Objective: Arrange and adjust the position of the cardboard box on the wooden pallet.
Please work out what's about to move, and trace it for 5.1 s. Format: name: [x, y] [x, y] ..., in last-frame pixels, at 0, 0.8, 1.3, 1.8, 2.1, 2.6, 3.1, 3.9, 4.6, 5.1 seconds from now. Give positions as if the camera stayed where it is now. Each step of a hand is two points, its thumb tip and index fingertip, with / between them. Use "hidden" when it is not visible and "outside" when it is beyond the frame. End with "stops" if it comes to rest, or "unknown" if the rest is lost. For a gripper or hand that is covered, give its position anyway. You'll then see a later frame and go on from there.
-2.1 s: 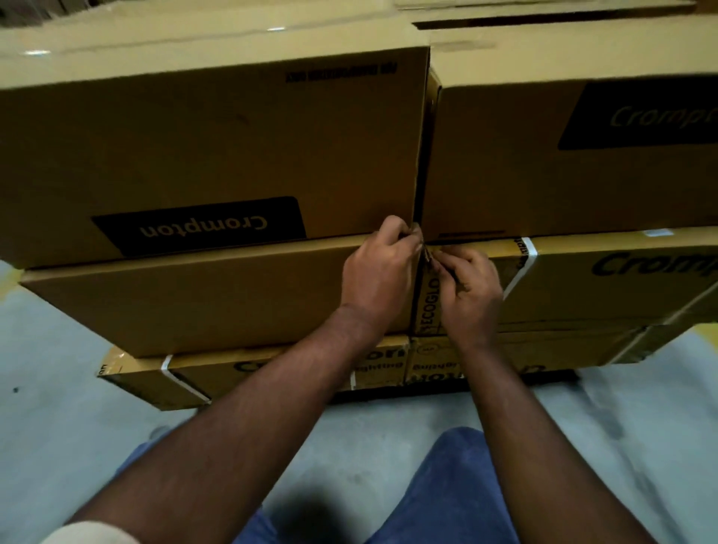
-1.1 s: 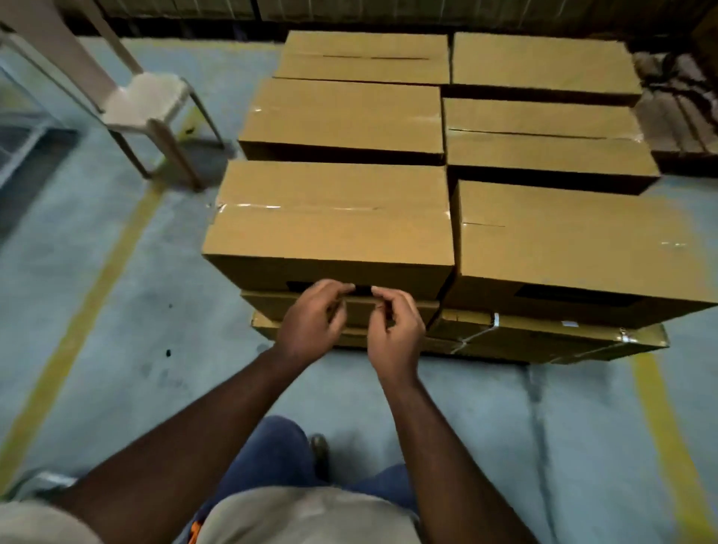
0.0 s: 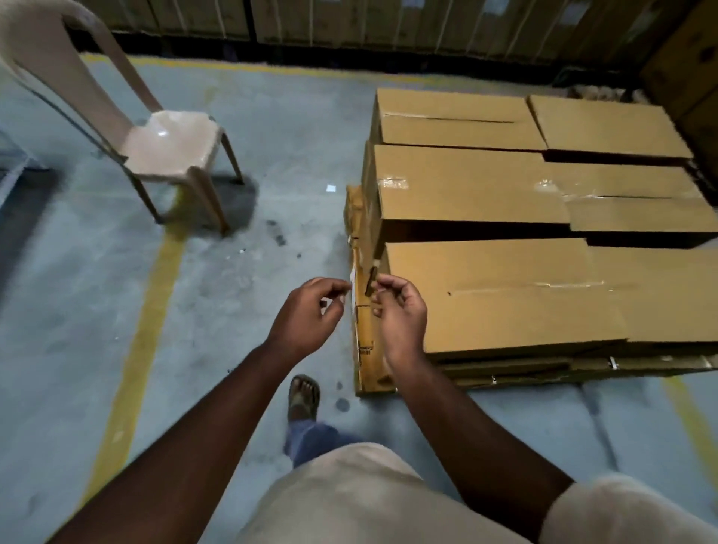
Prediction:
taped brown cardboard box: [499, 297] [499, 297] [499, 297] [492, 302] [484, 285] [480, 281] [491, 300] [517, 346] stops
taped brown cardboard box: [458, 119] [458, 119] [458, 119] [458, 119] [458, 119] [458, 119] [458, 119] [448, 128] [450, 137] [447, 140]
left hand: [339, 298]/[348, 286] [334, 178]/[345, 177] [374, 236]/[393, 226] [407, 254]/[405, 258] [409, 242]/[400, 243] [417, 230]/[382, 243] [397, 205]/[384, 200] [391, 122]/[398, 115] [410, 106]/[417, 105] [404, 112]/[417, 104]
right hand: [380, 292]/[378, 281] [358, 185]/[359, 179] [427, 267]/[434, 268] [446, 324]/[447, 335] [448, 298]/[451, 319] [446, 291]/[447, 314] [431, 275]/[455, 296] [408, 126]/[431, 137] [399, 117]/[428, 137] [394, 129]/[433, 133]

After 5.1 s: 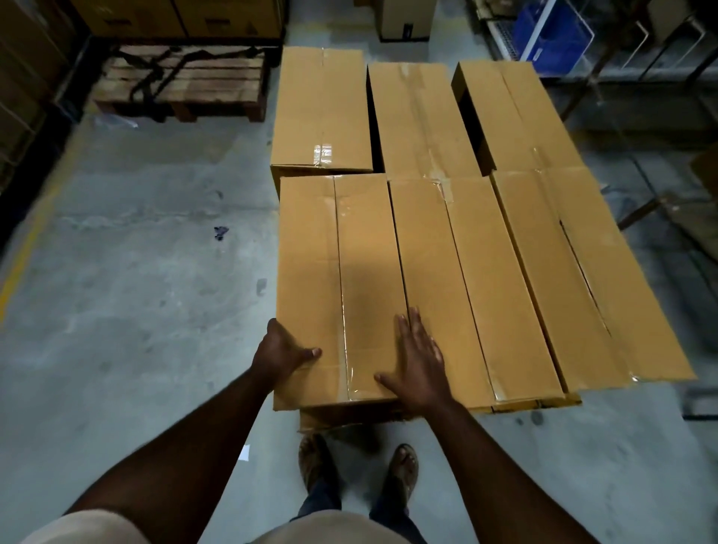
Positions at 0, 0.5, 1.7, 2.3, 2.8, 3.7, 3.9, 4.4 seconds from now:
taped brown cardboard box: [341, 286] [343, 288] [363, 284] [363, 284] [363, 284] [350, 293] stops
taped brown cardboard box: [323, 108] [323, 108] [323, 108] [323, 108] [323, 108] [324, 96] [323, 97] [319, 91]
left hand: [325, 352]/[285, 327] [326, 358]/[286, 328] [112, 313]/[123, 303] [159, 158]/[166, 150] [248, 100]/[258, 93] [288, 174]/[322, 157] [290, 174]/[323, 157] [287, 188]/[322, 177]
right hand: [375, 373]/[404, 313] [378, 380]/[396, 325] [172, 294]/[174, 282] [210, 172]/[208, 163] [264, 122]/[268, 113] [279, 207]/[309, 201] stops

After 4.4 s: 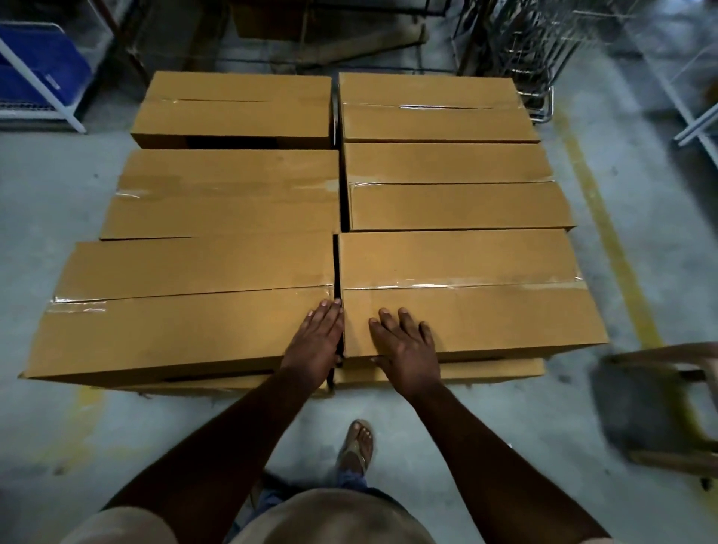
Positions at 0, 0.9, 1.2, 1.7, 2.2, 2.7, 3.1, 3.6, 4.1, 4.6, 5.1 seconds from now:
taped brown cardboard box: [191, 297] [188, 299] [190, 301] [189, 302] [182, 300] [179, 298] [194, 296] [215, 293] stops
left hand: [341, 356]/[340, 305] [361, 357]/[351, 306] [366, 357]/[357, 307] [310, 351]/[305, 315] [115, 348]/[92, 338] [115, 349]/[59, 314] [117, 346]/[63, 310] [135, 346]/[88, 315] [119, 340]/[99, 320] outside outside
right hand: [376, 359]/[374, 319] [386, 357]/[384, 319] [392, 357]/[389, 319] [335, 344]/[333, 319] [258, 336]/[284, 316] [231, 349]/[272, 321] [279, 333]/[341, 322] [296, 339]/[350, 325] [230, 338]/[249, 312] [29, 302]/[43, 276] [2, 233]/[19, 223]

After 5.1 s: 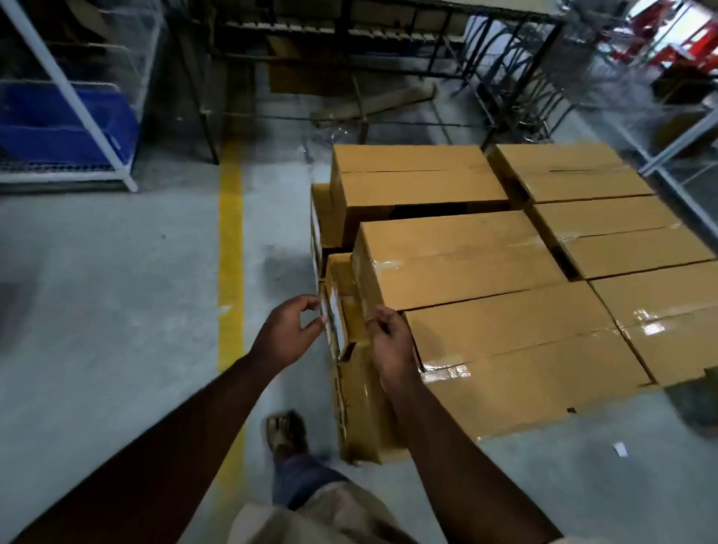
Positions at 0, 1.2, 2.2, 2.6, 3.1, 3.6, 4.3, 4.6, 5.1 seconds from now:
left hand: [322, 320]/[319, 304] [378, 229]/[390, 215] [381, 235]/[405, 222] [385, 232]/[405, 222] [356, 181]/[369, 154] [353, 164]/[365, 155] stops
right hand: [368, 322]/[371, 310] [380, 259]/[375, 265] [379, 271]/[380, 291] [386, 268]/[378, 300] [352, 196]/[355, 216] [358, 201]/[366, 218] [357, 206]/[366, 224] [357, 209]/[367, 225] [366, 210]/[375, 226]

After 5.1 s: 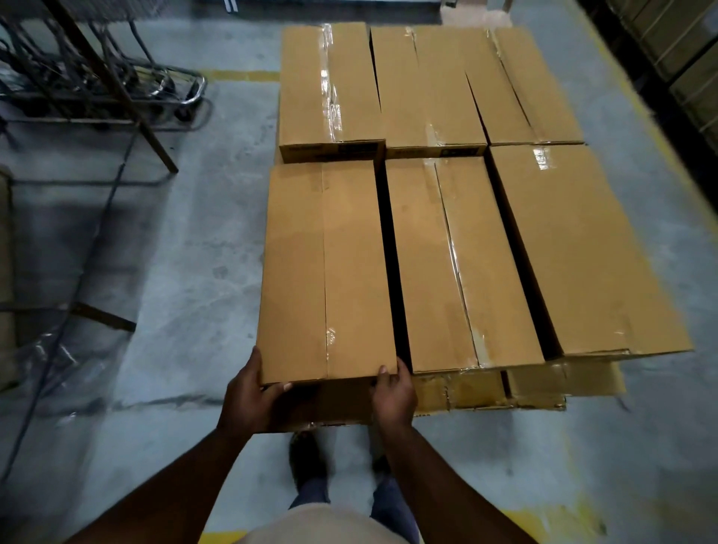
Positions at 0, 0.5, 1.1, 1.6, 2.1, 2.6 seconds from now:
taped brown cardboard box: [325, 267] [330, 266] [339, 262] [337, 266] [351, 274] [351, 274]
left hand: [292, 384]/[266, 346] [306, 366]/[276, 337] [317, 364]/[283, 327] [327, 363]/[305, 325] [472, 388]/[458, 341] [488, 399]/[470, 354]
right hand: [386, 368]/[400, 357] [387, 369]/[406, 365] [378, 375]/[411, 369] [424, 375]/[434, 357] [581, 366]/[565, 353] [567, 371]/[559, 358]

